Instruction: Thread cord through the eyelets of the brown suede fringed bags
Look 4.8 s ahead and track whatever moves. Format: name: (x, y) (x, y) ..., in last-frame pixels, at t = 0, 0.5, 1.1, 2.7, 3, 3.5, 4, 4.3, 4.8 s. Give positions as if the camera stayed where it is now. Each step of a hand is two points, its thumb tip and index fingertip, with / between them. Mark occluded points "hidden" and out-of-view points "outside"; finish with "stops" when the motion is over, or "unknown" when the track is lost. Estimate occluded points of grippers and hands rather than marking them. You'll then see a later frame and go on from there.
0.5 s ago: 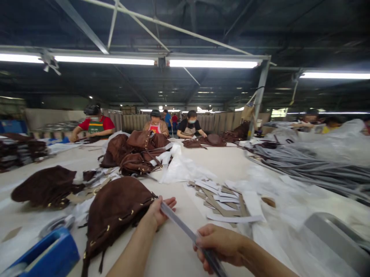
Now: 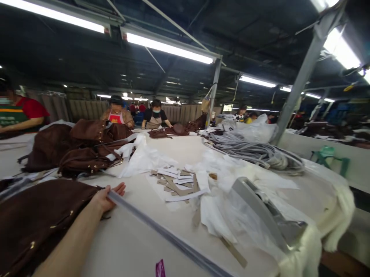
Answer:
plastic-wrapped gray bag strap: (162, 229) (213, 265) (184, 257) (112, 274) outside (111, 274) stops
left hand: (112, 187)/(121, 185) (144, 207)/(137, 196) (157, 229)/(156, 222) (163, 272)/(172, 261) (167, 271)/(172, 269) (177, 267)/(181, 267) (177, 263)/(184, 260) (174, 262)/(179, 264) (172, 265)/(180, 263)

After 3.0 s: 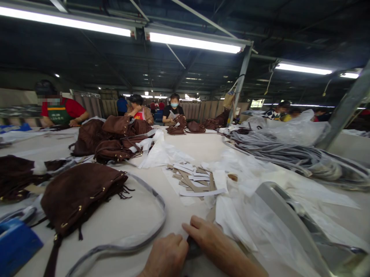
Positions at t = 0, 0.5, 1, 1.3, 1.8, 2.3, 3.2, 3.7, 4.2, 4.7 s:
plastic-wrapped gray bag strap: (127, 248) (129, 245) (131, 245) (131, 245) (131, 245) (133, 244) (117, 220) (127, 215) (130, 218) (136, 216)
left hand: (177, 256)/(182, 256) (187, 255)/(191, 257) (187, 252)/(194, 251) (184, 250)/(189, 253) (183, 252)/(190, 253) (190, 263)/(192, 265) (187, 249)/(186, 256) (185, 249)/(189, 253) (184, 248)/(186, 250) (185, 251)/(186, 250)
right hand: (194, 232)/(189, 233) (200, 230)/(193, 233) (195, 233)/(193, 234) (191, 233)/(190, 231) (191, 229)/(186, 227) (195, 249)/(188, 248) (192, 252)/(194, 255) (197, 249)/(198, 252) (198, 245)/(195, 254) (198, 251)/(195, 256)

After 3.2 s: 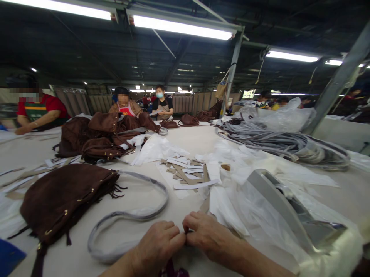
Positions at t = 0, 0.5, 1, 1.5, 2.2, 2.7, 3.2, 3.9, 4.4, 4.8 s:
plastic-wrapped gray bag strap: (107, 221) (117, 214) (121, 218) (128, 215) (136, 217) (143, 216) (143, 219) (147, 208) (153, 215) (154, 214)
left hand: (181, 242)/(180, 249) (179, 242)/(183, 245) (178, 241)/(180, 243) (180, 243)/(181, 242) (181, 236)/(184, 236) unknown
right hand: (186, 244)/(189, 247) (192, 241)/(193, 244) (192, 237)/(190, 246) (193, 243)/(189, 247) (198, 239)/(194, 238) (178, 232)/(172, 232) (189, 236)/(182, 238) (182, 238)/(179, 237) (184, 239)/(179, 236) (181, 243)/(179, 242)

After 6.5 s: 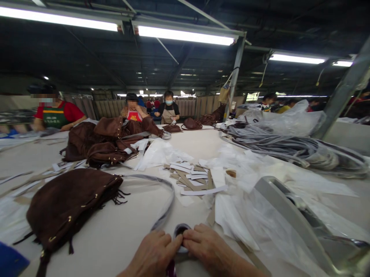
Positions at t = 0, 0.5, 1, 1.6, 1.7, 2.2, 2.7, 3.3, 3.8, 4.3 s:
plastic-wrapped gray bag strap: (180, 235) (178, 234) (179, 235) (186, 242) (185, 241) (185, 243) (184, 241) (185, 244) (187, 243) (188, 241)
left hand: (170, 253)/(182, 240) (173, 256)/(179, 256) (173, 248)/(181, 247) (185, 259)/(187, 257) (181, 261)/(186, 256) (182, 263)/(185, 258) (183, 259)/(184, 259) (177, 255)/(183, 255) (179, 253)/(186, 255) (186, 261)/(187, 256)
right hand: (186, 252)/(187, 253) (186, 255)/(180, 254) (188, 253)/(179, 255) (191, 261)/(185, 263) (194, 263)/(188, 266) (192, 262)/(193, 265) (189, 256)/(189, 262) (196, 264)/(188, 263) (202, 260)/(196, 262) (199, 254)/(195, 260)

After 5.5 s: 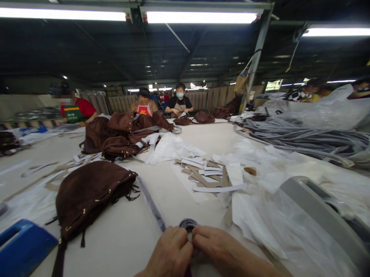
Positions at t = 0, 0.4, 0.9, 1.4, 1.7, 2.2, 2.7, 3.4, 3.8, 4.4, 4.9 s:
plastic-wrapped gray bag strap: (188, 231) (189, 233) (190, 232) (192, 233) (193, 228) (192, 229) (196, 228) (190, 227) (189, 226) (184, 222) (176, 216)
left hand: (193, 247)/(189, 251) (182, 250)/(199, 243) (171, 254)/(188, 231) (176, 240)/(186, 240) (184, 245)/(192, 245) (185, 242)/(191, 248) (191, 249)/(197, 244) (187, 243)/(193, 238) (189, 240)/(188, 242) (186, 238)/(184, 240) (176, 227)/(174, 231)
right hand: (195, 250)/(194, 253) (202, 255)/(199, 252) (200, 255)/(196, 251) (204, 255)/(202, 251) (207, 248)/(194, 243) (203, 246)/(199, 248) (205, 251)/(191, 245) (196, 243)/(193, 246) (198, 242)/(191, 242) (189, 242)/(187, 238) (184, 229)/(180, 230)

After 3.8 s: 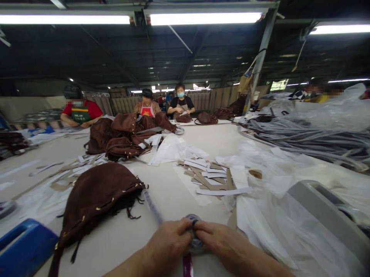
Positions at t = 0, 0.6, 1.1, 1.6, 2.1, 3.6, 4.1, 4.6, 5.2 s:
brown suede fringed bag: (100, 195) (102, 197) (102, 197) (100, 197) (101, 197) (91, 200) stops
plastic-wrapped gray bag strap: (193, 231) (188, 226) (179, 220) (178, 219) (173, 215) hidden hidden (146, 216) (141, 217)
cardboard strip with white side: (224, 192) (224, 192) (224, 192) (224, 192) (224, 192) (224, 192) (217, 193) (200, 196) (193, 228)
left hand: (193, 246)/(192, 247) (189, 243)/(187, 245) (179, 232)/(178, 235) (174, 232)/(179, 226) (164, 220)/(173, 209) unknown
right hand: (203, 247)/(196, 248) (193, 247)/(191, 243) (187, 234)/(183, 234) (186, 233)/(179, 231) (181, 224)/(178, 225) (186, 202)/(182, 203) (220, 198)/(217, 196) (196, 194)/(195, 197) (188, 227)/(189, 233)

